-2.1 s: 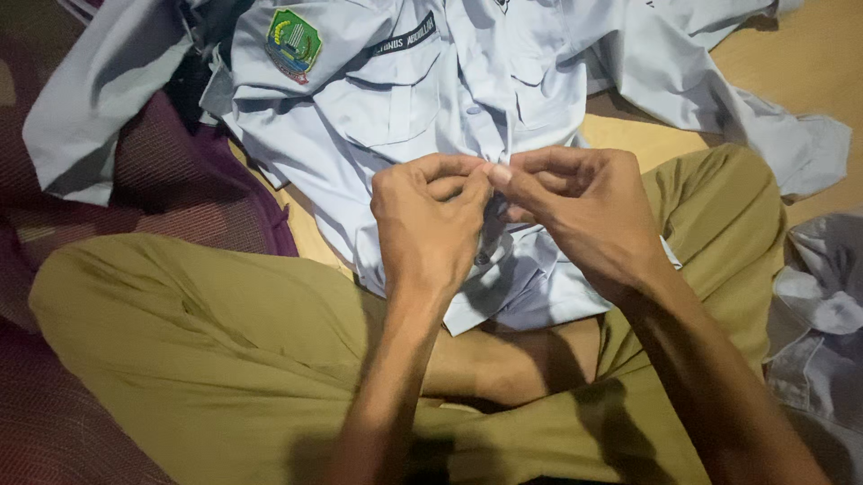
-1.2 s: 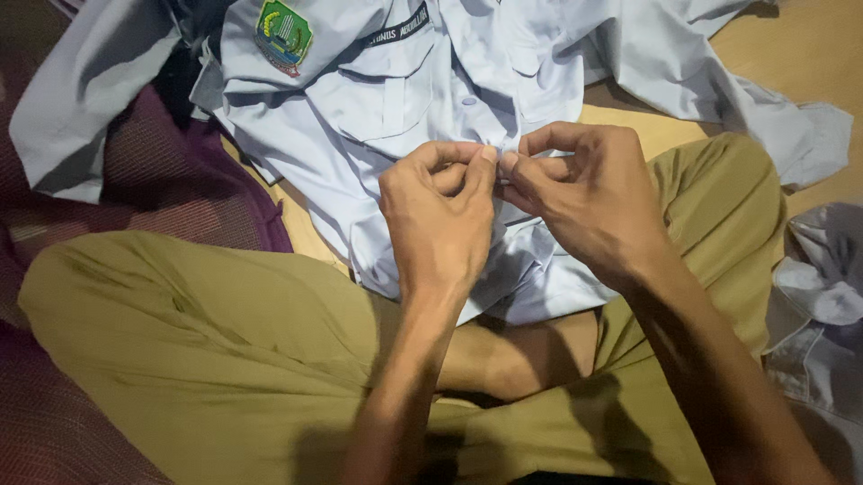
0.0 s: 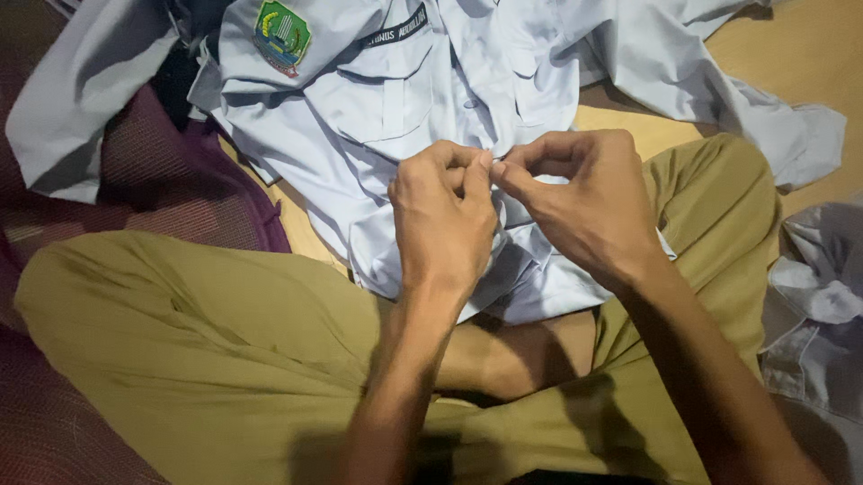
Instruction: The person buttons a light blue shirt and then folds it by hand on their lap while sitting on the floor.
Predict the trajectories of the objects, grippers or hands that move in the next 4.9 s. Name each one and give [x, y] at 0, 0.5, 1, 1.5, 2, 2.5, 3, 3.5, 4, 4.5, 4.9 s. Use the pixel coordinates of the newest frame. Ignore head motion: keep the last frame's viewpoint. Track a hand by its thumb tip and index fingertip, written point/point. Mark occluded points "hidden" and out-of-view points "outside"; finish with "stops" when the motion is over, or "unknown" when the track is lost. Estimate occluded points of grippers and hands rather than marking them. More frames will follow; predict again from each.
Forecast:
light blue button-up shirt with green patch: [454, 121] [453, 122] [452, 123] [454, 120] [463, 116] [464, 158] [470, 161] [467, 152] [466, 153] [458, 147] [455, 143]
left hand: [484, 155]/[486, 168] [476, 150]/[484, 164] [486, 156]/[486, 170] [500, 179]/[503, 186] [470, 103]/[465, 147] [507, 201]/[503, 236] [466, 196]/[448, 200] [471, 104]/[454, 100] [480, 123]/[473, 144] [481, 138]/[485, 153] [479, 133]/[481, 166]
right hand: [491, 161]/[499, 184] [502, 157]/[502, 164] [507, 151]/[499, 161] [523, 72]/[525, 100] [493, 137]/[495, 116] [494, 238]/[514, 237] [527, 171]/[533, 170] [513, 109]/[519, 106] [507, 128]/[521, 131] [501, 127]/[503, 147] [500, 132]/[501, 148]

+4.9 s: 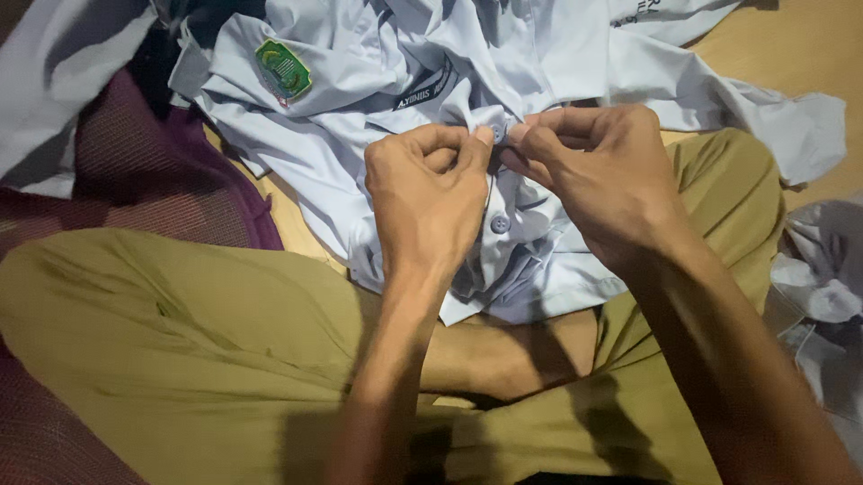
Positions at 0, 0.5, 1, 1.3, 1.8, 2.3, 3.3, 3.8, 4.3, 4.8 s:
light blue button-up shirt with green patch: [461, 140] [470, 144] [471, 147] [468, 149] [468, 146] [470, 147] stops
left hand: [487, 130]/[489, 165] [490, 140]/[484, 172] [487, 141]/[482, 170] [490, 148]/[483, 176] [481, 130]/[479, 147] [477, 131]/[496, 142] [481, 136]/[489, 148] [491, 145]/[505, 154] [497, 183]/[507, 197] [492, 119]/[480, 132]
right hand: [509, 130]/[510, 147] [510, 153]/[515, 155] [514, 139]/[504, 158] [499, 152]/[502, 161] [498, 132]/[501, 149] [489, 133]/[495, 149] [497, 149]/[509, 156] [523, 138]/[523, 142] [478, 134]/[501, 101] [540, 127]/[535, 128]

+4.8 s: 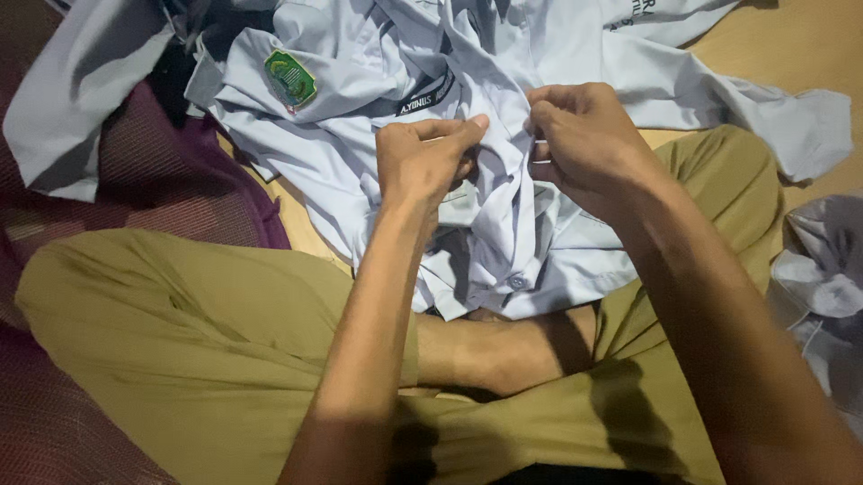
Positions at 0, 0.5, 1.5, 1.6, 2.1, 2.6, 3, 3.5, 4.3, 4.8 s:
left hand: [485, 119]/[475, 132] [470, 97]/[449, 129] [482, 189]/[472, 111] [481, 191]/[465, 118] [458, 69]/[425, 138] [507, 135]/[483, 148] [478, 142]/[483, 142] [485, 121]/[481, 134] [473, 133]/[488, 144] [475, 134]/[485, 145]
right hand: [532, 125]/[526, 125] [518, 124]/[514, 114] [474, 94]/[491, 135] [471, 106]/[476, 128] [490, 91]/[505, 95] [516, 120]/[534, 123] [506, 103]/[518, 112] [494, 130]/[511, 162] [494, 129]/[493, 142] [502, 142]/[505, 135]

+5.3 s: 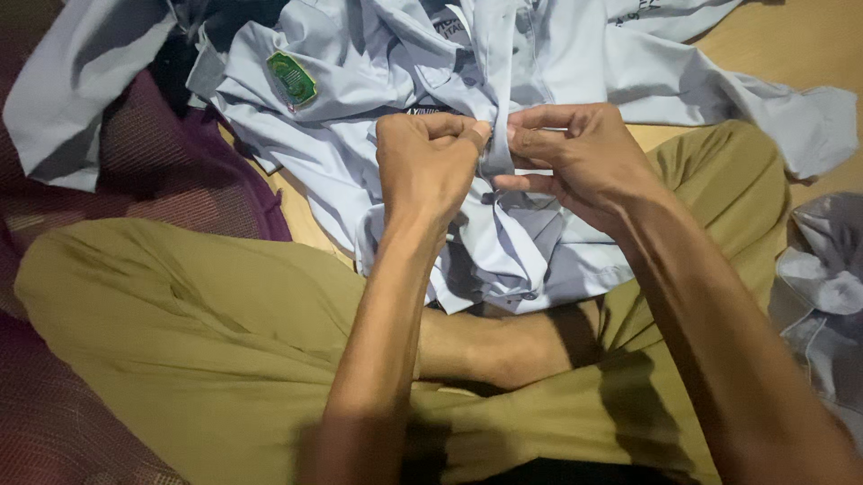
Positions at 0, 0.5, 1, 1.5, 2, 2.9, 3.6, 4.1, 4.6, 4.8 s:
left hand: [472, 137]/[482, 127] [480, 130]/[487, 135] [478, 140]/[488, 149] [479, 142]/[492, 155] [477, 134]/[480, 139] [459, 88]/[456, 109] [473, 93]/[457, 52] [454, 113]/[377, 44] [459, 109]/[447, 83] [481, 97]/[458, 81]
right hand: [507, 135]/[506, 128] [474, 137]/[494, 132] [478, 141]/[496, 149] [508, 146]/[511, 152] [497, 132]/[491, 138] [537, 84]/[534, 75] [488, 26]/[481, 55] [531, 90]/[515, 62] [471, 77]/[485, 74] [470, 96]/[498, 84]

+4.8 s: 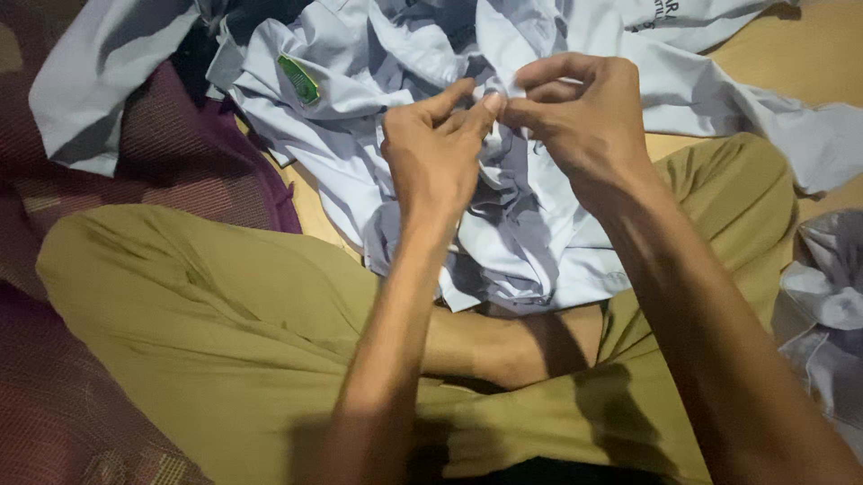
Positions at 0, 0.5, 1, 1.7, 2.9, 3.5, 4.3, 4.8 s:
left hand: [497, 100]/[475, 83] [492, 102]/[485, 98] [495, 62]/[486, 47] [482, 77]/[480, 88] [507, 107]/[514, 117] [505, 114]/[513, 125] [501, 177]/[508, 198] [507, 155]/[515, 166]
right hand: [487, 99]/[515, 88] [526, 78]/[554, 89] [511, 55]/[532, 68] [504, 104]/[521, 123] [522, 100]/[546, 132] [541, 111]/[551, 133] [520, 178]/[527, 183] [504, 169]/[512, 171]

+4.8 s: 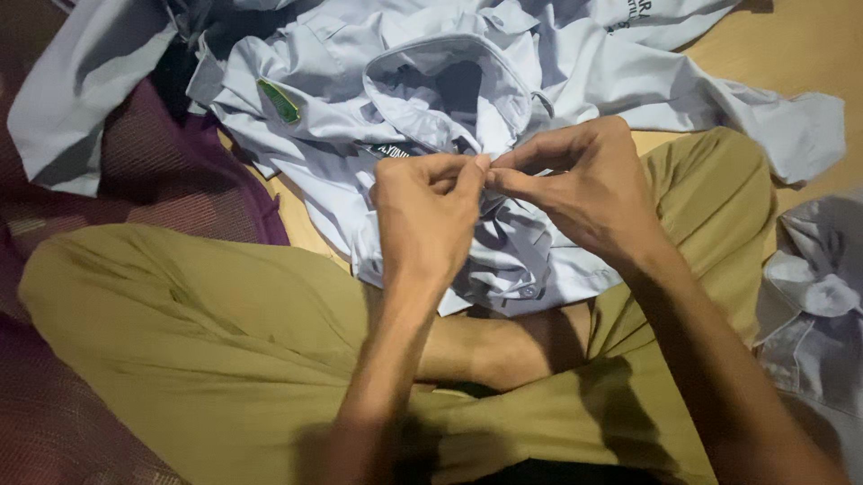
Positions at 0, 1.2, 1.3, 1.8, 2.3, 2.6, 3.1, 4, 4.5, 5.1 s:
light blue button-up shirt with green patch: [461, 162] [461, 158] [461, 157] [461, 158] [459, 160] [463, 166] [462, 129] [454, 145] [459, 100] [441, 123]
left hand: [484, 160]/[493, 170] [490, 155]/[485, 151] [486, 150]/[482, 141] [474, 145]/[472, 135] [405, 78]/[413, 114] [410, 113]/[388, 101] outside outside [227, 12]/[213, 8] [216, 52]/[210, 48]
right hand: [482, 174]/[490, 175] [503, 143]/[496, 143] [495, 151]/[495, 148] [492, 144]/[490, 144] [566, 72]/[574, 62] [498, 79]/[519, 58] outside [566, 180]/[583, 169] [663, 85]/[716, 50] [556, 140]/[604, 111]

